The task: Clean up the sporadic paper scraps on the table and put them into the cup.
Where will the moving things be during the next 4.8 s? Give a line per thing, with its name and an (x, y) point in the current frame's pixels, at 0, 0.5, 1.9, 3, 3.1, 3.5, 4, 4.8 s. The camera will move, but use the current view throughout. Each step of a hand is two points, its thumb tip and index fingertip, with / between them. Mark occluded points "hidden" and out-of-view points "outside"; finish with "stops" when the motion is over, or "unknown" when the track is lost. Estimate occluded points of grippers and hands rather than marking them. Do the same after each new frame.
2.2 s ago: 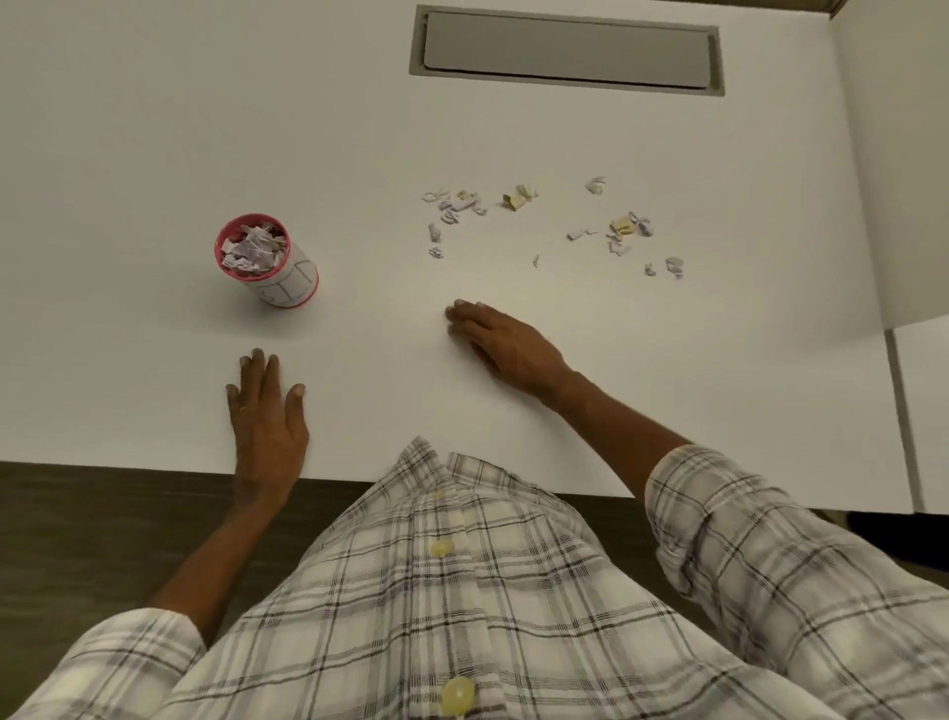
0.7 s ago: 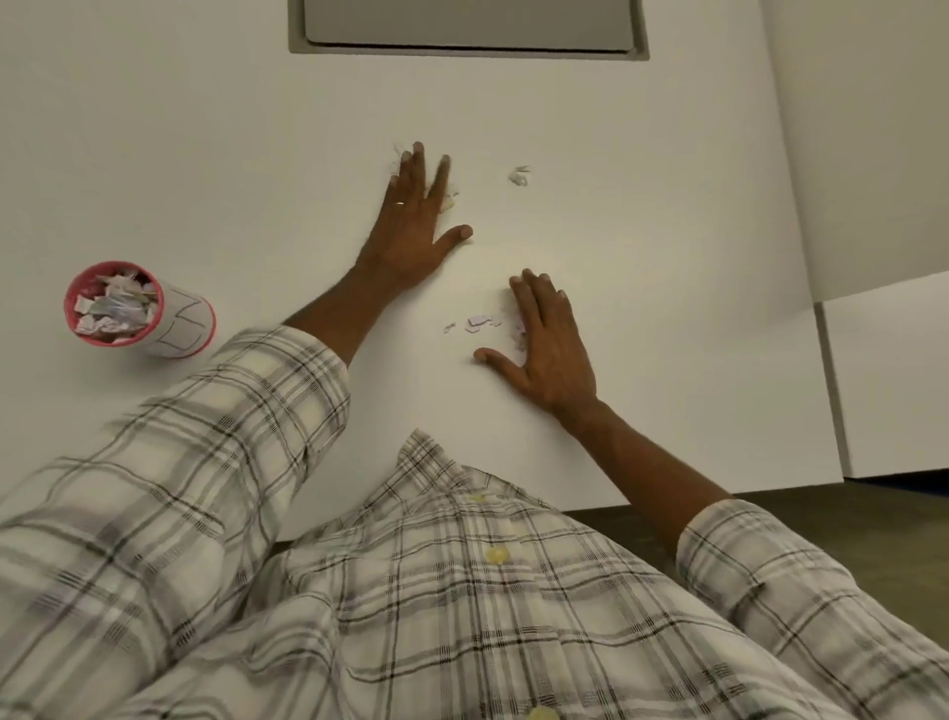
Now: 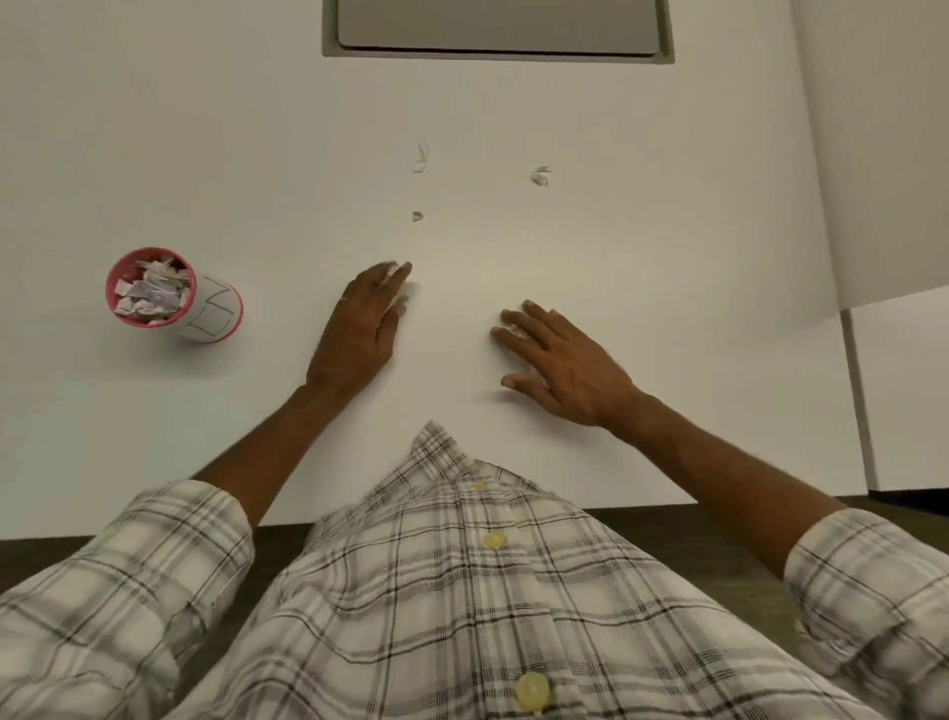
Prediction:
bunch of white and yellow paper scraps: (507, 335) (499, 345) (128, 260) (136, 297) (136, 297) hidden hidden hidden
bunch of white paper scraps: (435, 252) (382, 286) (123, 280) (121, 307) (121, 307) hidden hidden hidden
small pile of paper scraps: hidden hidden hidden (217, 347) (217, 347) (217, 347) (297, 320) (384, 306)
left hand: (396, 306)/(404, 266) (391, 335)/(396, 299) (114, 277)/(68, 213) (90, 294)/(69, 240) (96, 284)/(80, 246) (151, 292)/(162, 272) (175, 304)/(184, 297) (163, 305)/(188, 293)
right hand: (510, 373)/(502, 326) (537, 382)/(511, 340) (152, 262)/(129, 225) (162, 261)/(123, 239) (127, 267)/(127, 242) (257, 322)/(245, 301) (323, 348)/(309, 328) (436, 331)/(434, 297)

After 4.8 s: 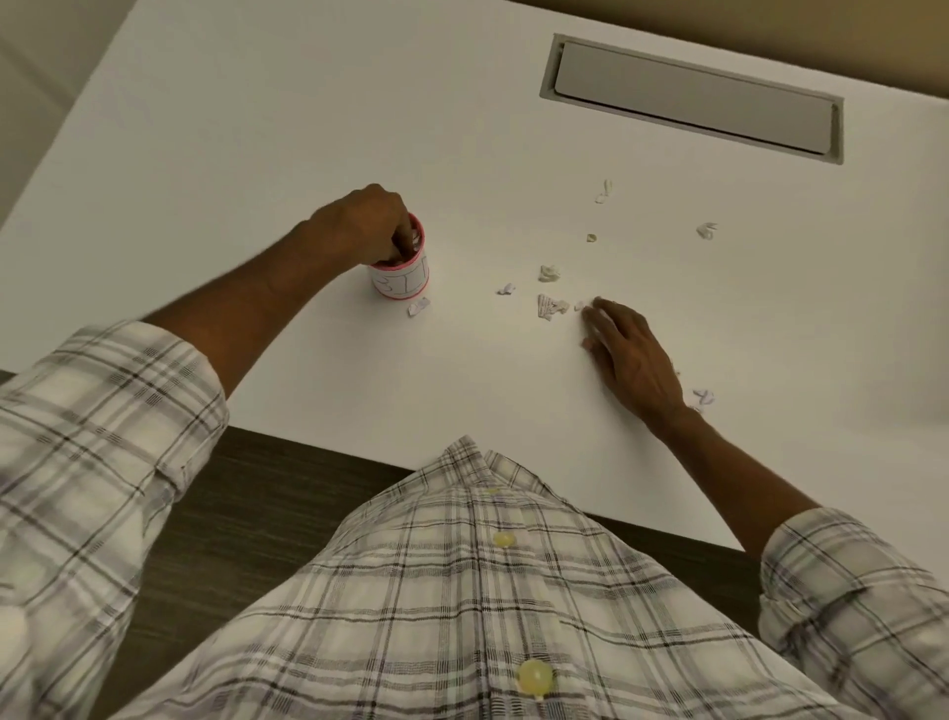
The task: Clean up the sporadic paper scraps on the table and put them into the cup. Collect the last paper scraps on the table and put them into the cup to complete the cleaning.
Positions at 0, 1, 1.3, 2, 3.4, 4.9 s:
small pile of paper scraps: (550, 306) (432, 305) (564, 303) (610, 304) hidden (642, 322)
left hand: (399, 253)/(413, 250) (395, 255)/(397, 239) (389, 258)/(392, 241) (394, 244)/(414, 244) (603, 250)/(573, 210) (635, 321)/(644, 299)
right hand: (593, 338)/(596, 309) (443, 332)/(436, 300) (564, 311)/(573, 298) (606, 364)/(676, 332) (689, 270)/(710, 231) (651, 335)/(683, 305)

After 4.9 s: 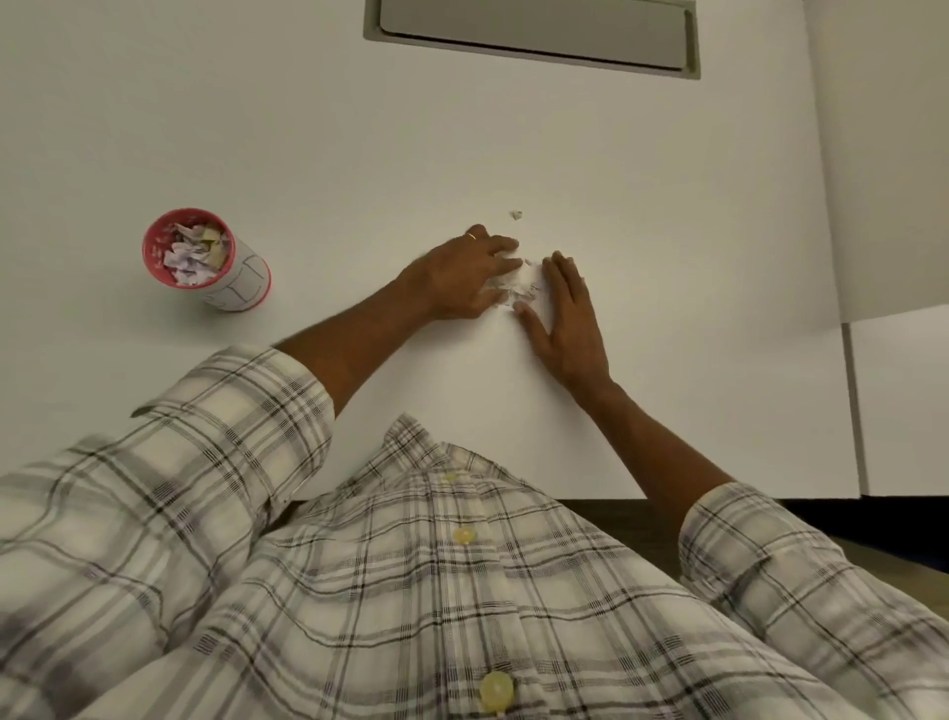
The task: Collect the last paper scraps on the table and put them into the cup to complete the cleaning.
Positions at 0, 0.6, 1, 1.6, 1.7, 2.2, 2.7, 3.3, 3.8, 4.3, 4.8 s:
small pile of paper scraps: (517, 286) (448, 298) (446, 298) (424, 285) (420, 283) (400, 271) (172, 242) (200, 252) stops
crumpled white paper scrap: hidden hidden hidden hidden hidden (479, 267) (199, 220) hidden hidden hidden hidden
left hand: (504, 290)/(512, 262) (444, 298)/(444, 302) (429, 313)/(452, 278) (435, 304)/(441, 303) (435, 307)/(438, 308) (405, 275)/(402, 258) (160, 229)/(112, 179) (126, 212)/(132, 174) (168, 232)/(177, 218) (205, 265)/(208, 252) (179, 235)/(191, 220)
right hand: (522, 303)/(552, 263) (514, 276)/(514, 235) (501, 293)/(490, 268) (578, 375)/(547, 346) (570, 362)/(546, 339) (478, 271)/(481, 264) (215, 227)/(216, 216) (208, 216)/(194, 206) (368, 234)/(363, 227) (502, 364)/(495, 340) (406, 322)/(399, 317)

